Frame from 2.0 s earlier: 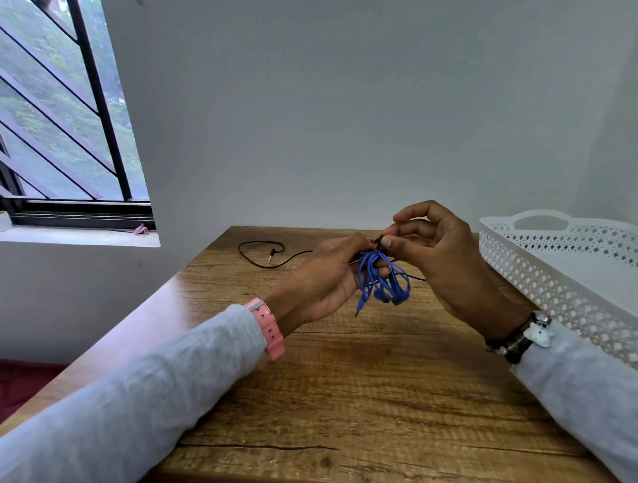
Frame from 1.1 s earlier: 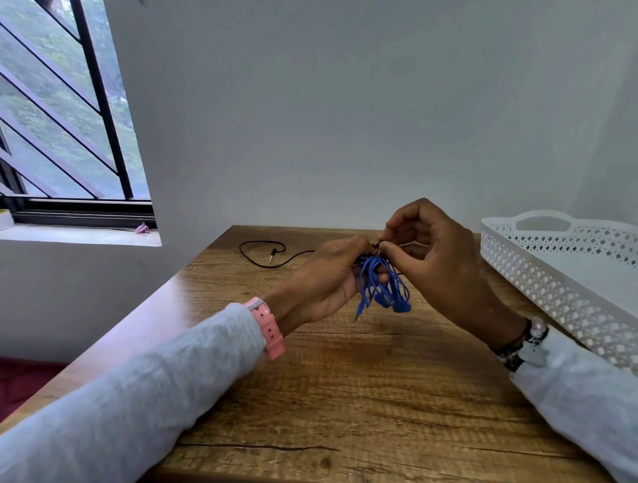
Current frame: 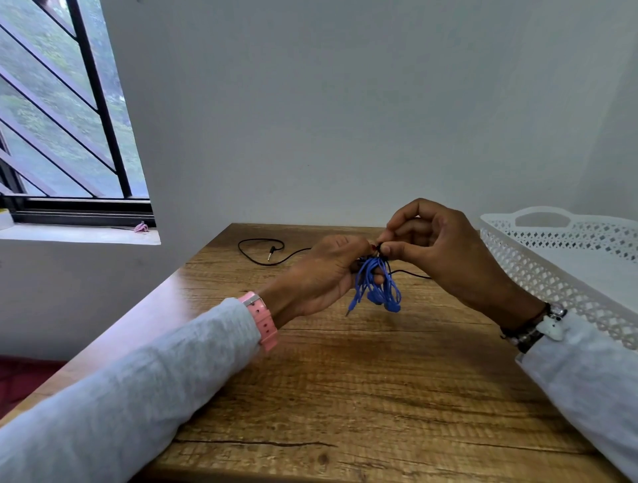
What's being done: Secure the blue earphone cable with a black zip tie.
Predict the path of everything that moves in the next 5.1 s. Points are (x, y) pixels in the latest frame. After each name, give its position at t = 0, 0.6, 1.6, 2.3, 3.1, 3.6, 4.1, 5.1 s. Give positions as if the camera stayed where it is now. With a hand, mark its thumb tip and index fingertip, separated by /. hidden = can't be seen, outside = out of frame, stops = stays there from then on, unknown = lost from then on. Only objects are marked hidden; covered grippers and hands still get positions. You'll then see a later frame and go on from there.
black zip tie: (378, 247) (377, 241) (379, 247) (379, 243) (379, 243) (380, 251) (387, 249) (398, 251)
left hand: (375, 246)/(387, 251) (374, 241)/(391, 248) (376, 246)/(391, 254) (376, 243)/(392, 249) (376, 244)/(392, 250) (374, 251)/(392, 261) (378, 243)/(390, 248) (396, 264)/(407, 253)
right hand: (381, 248)/(387, 228) (381, 239)/(390, 220) (381, 247)/(383, 229) (382, 242)/(389, 225) (382, 242)/(390, 224) (380, 253)/(383, 232) (387, 243)/(396, 225) (398, 242)/(392, 238)

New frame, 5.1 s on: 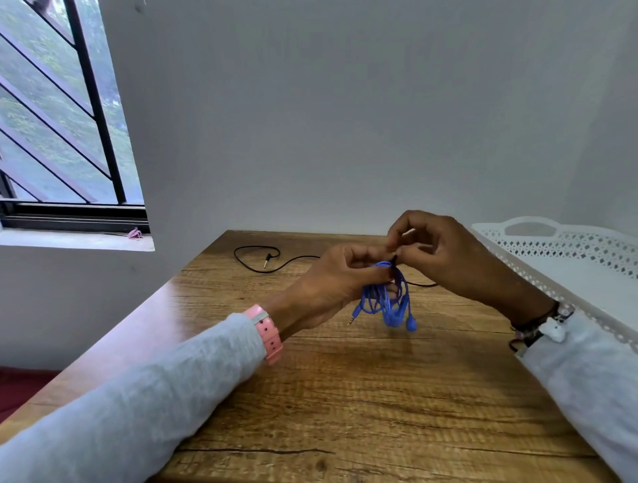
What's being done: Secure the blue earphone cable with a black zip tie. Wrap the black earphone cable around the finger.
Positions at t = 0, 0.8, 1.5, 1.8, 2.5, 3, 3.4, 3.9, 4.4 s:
blue earphones: (387, 296) (439, 295) (484, 291) stops
black earphones: (299, 257) (299, 257) (299, 257) (299, 257) (368, 266) (336, 271) (356, 266) (349, 259) (336, 242)
black zip tie: (394, 260) (444, 256) (486, 276) (504, 285) stops
left hand: (391, 273)/(401, 262) (397, 281)/(392, 270) (313, 237)/(317, 239) (239, 217)/(245, 214) (239, 221)/(244, 222) (330, 265)/(352, 253) (336, 307)/(372, 293) (353, 288)/(392, 274) (318, 232)/(319, 183)
right hand: (393, 251)/(387, 247) (438, 275)/(430, 268) (451, 245)/(438, 244) (306, 274)/(289, 271) (267, 246)/(264, 248) (341, 289)/(337, 290) (367, 283)/(368, 277) (369, 254)/(375, 259) (353, 277)/(336, 273)

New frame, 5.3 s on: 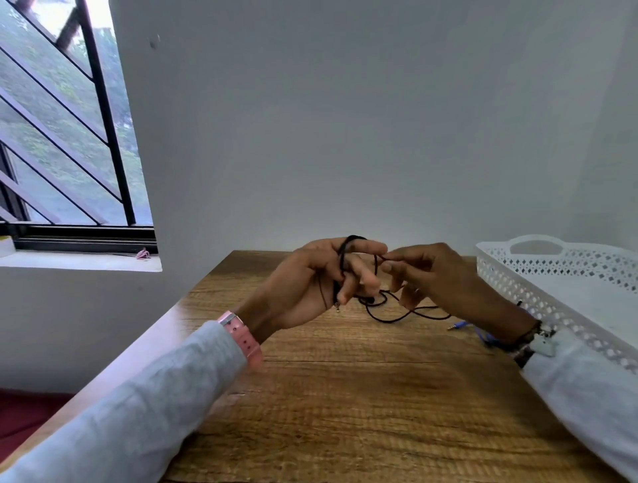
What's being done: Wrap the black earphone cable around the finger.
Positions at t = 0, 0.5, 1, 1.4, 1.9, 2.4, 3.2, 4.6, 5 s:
black earphones: (369, 284) (352, 282) (361, 286) (332, 258) (364, 292) (354, 255) (350, 287) (358, 294) (325, 243)
left hand: (346, 279)/(389, 254) (350, 273)/(358, 238) (359, 295)/(392, 306) (333, 237)/(346, 213) (360, 250)/(383, 288) (333, 212)/(386, 230) (362, 247)/(364, 307) (366, 249)/(366, 296) (327, 220)/(345, 215)
right hand: (380, 267)/(370, 262) (353, 306)/(348, 305) (383, 252)/(381, 243) (354, 297)/(343, 287) (364, 286)/(367, 274) (359, 271)/(354, 280) (371, 277)/(370, 271) (375, 265)/(374, 263) (344, 313)/(333, 309)

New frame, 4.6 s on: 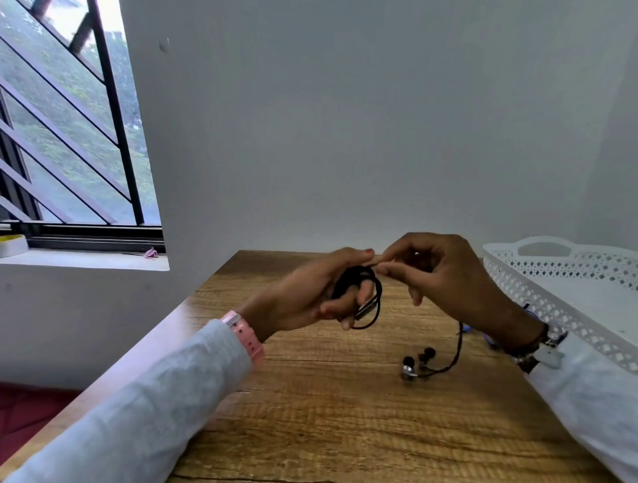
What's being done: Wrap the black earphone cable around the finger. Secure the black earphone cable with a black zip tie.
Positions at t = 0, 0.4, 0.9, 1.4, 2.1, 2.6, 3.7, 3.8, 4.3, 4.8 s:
black earphones: (359, 293) (327, 243) (349, 289) (363, 306) (387, 311) (376, 304) (374, 310) (374, 309) (375, 304) (369, 295)
black zip tie: hidden (556, 371) (556, 371) (556, 371) (556, 371) (541, 381) (377, 281) (377, 279) (372, 271) (386, 263)
left hand: (370, 249)/(370, 296) (331, 221)/(350, 215) (370, 245)/(370, 306) (379, 274)/(364, 301) (383, 289)/(391, 302) (374, 280)/(382, 295) (374, 283)/(375, 300) (371, 282)/(376, 298) (368, 274)/(382, 269) (376, 270)/(389, 273)
right hand: (379, 266)/(378, 263) (347, 313)/(337, 309) (362, 287)/(361, 279) (369, 275)/(355, 270) (419, 303)/(406, 294) (521, 376)/(531, 362) (390, 299)/(383, 288) (390, 295)/(385, 287) (389, 289)/(380, 269) (393, 271)/(403, 250)

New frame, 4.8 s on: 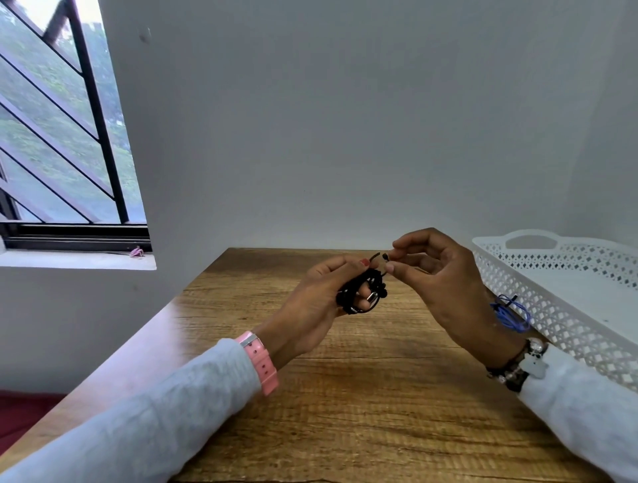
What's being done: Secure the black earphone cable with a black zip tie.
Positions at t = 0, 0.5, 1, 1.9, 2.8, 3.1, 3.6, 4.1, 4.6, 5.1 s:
black earphones: (361, 291) (366, 303) (365, 307) (364, 304) (363, 305) (362, 306) (360, 305) (366, 307) (372, 301) (367, 303)
black zip tie: (378, 258) (381, 267) (379, 269) (376, 269) (374, 269) (376, 275) (377, 272) (380, 273) (386, 260) (387, 257)
left hand: (368, 265)/(381, 268) (371, 274)/(377, 280) (373, 277)/(377, 283) (370, 275)/(373, 280) (370, 273)/(371, 281) (370, 275)/(372, 281) (369, 271)/(372, 279) (374, 268)/(384, 272) (373, 265)/(382, 277) (371, 273)/(378, 271)
right hand: (385, 266)/(394, 245) (384, 268)/(385, 248) (381, 271)/(382, 251) (377, 268)/(393, 242) (375, 269)/(391, 247) (375, 272)/(386, 254) (383, 267)/(389, 242) (380, 269)/(393, 242) (404, 240)/(434, 224) (374, 276)/(377, 243)

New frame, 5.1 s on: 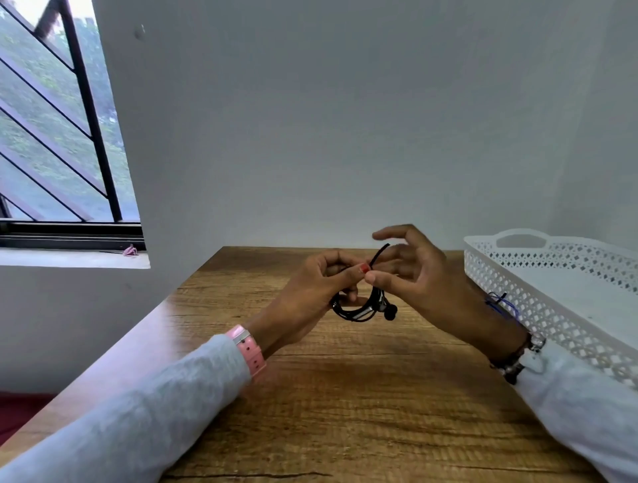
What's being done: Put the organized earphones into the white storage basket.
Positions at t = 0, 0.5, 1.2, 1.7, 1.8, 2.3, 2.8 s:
blue earphones: (502, 307) (502, 307) (502, 307) (502, 307) (502, 307) (502, 307) (501, 327)
black earphones: (359, 300) (402, 288) (525, 369) outside outside outside hidden
black zip tie: (379, 255) (426, 250) (539, 322) outside outside outside hidden
left hand: (364, 270)/(370, 269) (347, 269)/(353, 264) (402, 263)/(408, 261) (409, 278)/(415, 274) (411, 281)/(417, 277) (407, 281)/(414, 275) (403, 279)/(408, 272)
right hand: (366, 274)/(370, 241) (417, 266)/(422, 242) (525, 345)/(510, 328) outside outside (557, 246)/(545, 241) (485, 299)/(468, 294)

